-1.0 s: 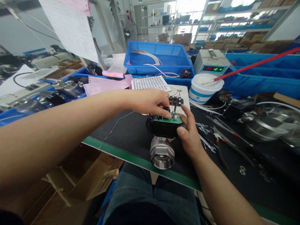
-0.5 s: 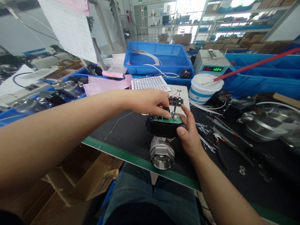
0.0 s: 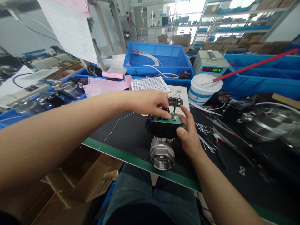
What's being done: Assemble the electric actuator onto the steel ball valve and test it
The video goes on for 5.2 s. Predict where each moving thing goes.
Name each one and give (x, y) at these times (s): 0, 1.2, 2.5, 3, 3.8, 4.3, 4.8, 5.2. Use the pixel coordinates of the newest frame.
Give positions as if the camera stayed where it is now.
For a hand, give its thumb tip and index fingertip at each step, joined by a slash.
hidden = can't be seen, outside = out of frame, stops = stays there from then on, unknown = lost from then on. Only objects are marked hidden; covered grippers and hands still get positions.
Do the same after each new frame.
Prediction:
steel ball valve with black electric actuator: (164, 135) (165, 136) (157, 130) (156, 130) (154, 129) stops
translucent pen with red end: (225, 128) (225, 128) (225, 125) (221, 117) (175, 176) (173, 176) (176, 178) (178, 180)
left hand: (170, 119)/(163, 118) (162, 105)/(160, 103) (151, 117)/(149, 107) unknown
right hand: (178, 129)/(180, 107) (179, 128)/(181, 107) (229, 125)/(225, 125) (219, 108)/(221, 104) (158, 158)/(154, 156) (155, 155)/(154, 157) stops

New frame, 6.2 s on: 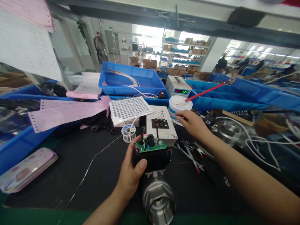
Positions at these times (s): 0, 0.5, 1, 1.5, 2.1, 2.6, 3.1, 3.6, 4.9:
steel ball valve with black electric actuator: (155, 169) (152, 165) (155, 177) (164, 183) (165, 184) (164, 181) (164, 184) (165, 182) (164, 181)
left hand: (145, 156)/(140, 137) (144, 154)/(140, 136) (147, 169)/(141, 140) (147, 166)/(140, 138) (170, 149)/(163, 147) (171, 153)/(159, 152) (170, 154)/(159, 157) (172, 140)/(160, 151) (170, 157)/(159, 158)
right hand: (178, 118)/(174, 116) (151, 109)/(153, 104) (179, 140)/(171, 126) (182, 163)/(166, 136) (183, 162)/(169, 136) (181, 162)/(168, 137) (182, 164)/(168, 137) (183, 163)/(169, 137) (180, 162)/(168, 137)

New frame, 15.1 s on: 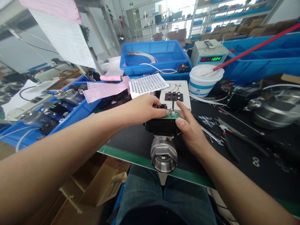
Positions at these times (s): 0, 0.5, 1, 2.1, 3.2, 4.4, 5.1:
steel ball valve with black electric actuator: (163, 135) (162, 136) (163, 135) (164, 135) (154, 132) (142, 127) (155, 149)
left hand: (170, 113)/(161, 116) (168, 114)/(160, 116) (169, 115)/(161, 117) (169, 114)/(162, 117) (144, 120)/(146, 103) (128, 119)/(145, 105) (135, 135)/(147, 121)
right hand: (176, 117)/(176, 101) (175, 117)/(175, 100) (176, 118)/(175, 102) (176, 117)/(176, 101) (171, 122)/(170, 100) (167, 71)/(166, 82) (166, 179)/(169, 121)

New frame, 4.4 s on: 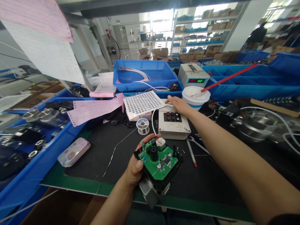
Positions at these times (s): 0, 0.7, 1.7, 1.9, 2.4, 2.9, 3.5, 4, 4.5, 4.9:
steel ball valve with black electric actuator: (157, 167) (180, 200) (177, 213) (175, 206) (172, 201) (174, 213) (176, 210) (173, 197) (168, 189) (167, 192)
left hand: (142, 161)/(153, 135) (156, 186)/(160, 156) outside/(160, 165) outside/(142, 171) outside/(147, 173) outside outside outside/(148, 169) outside/(144, 165) outside/(145, 167)
right hand: (168, 96)/(165, 104) outside/(184, 156) (232, 175)/(229, 177) (226, 177)/(228, 179) (247, 191)/(250, 198) outside outside (233, 166)/(230, 165) (215, 116)/(215, 115) (170, 98)/(170, 99)

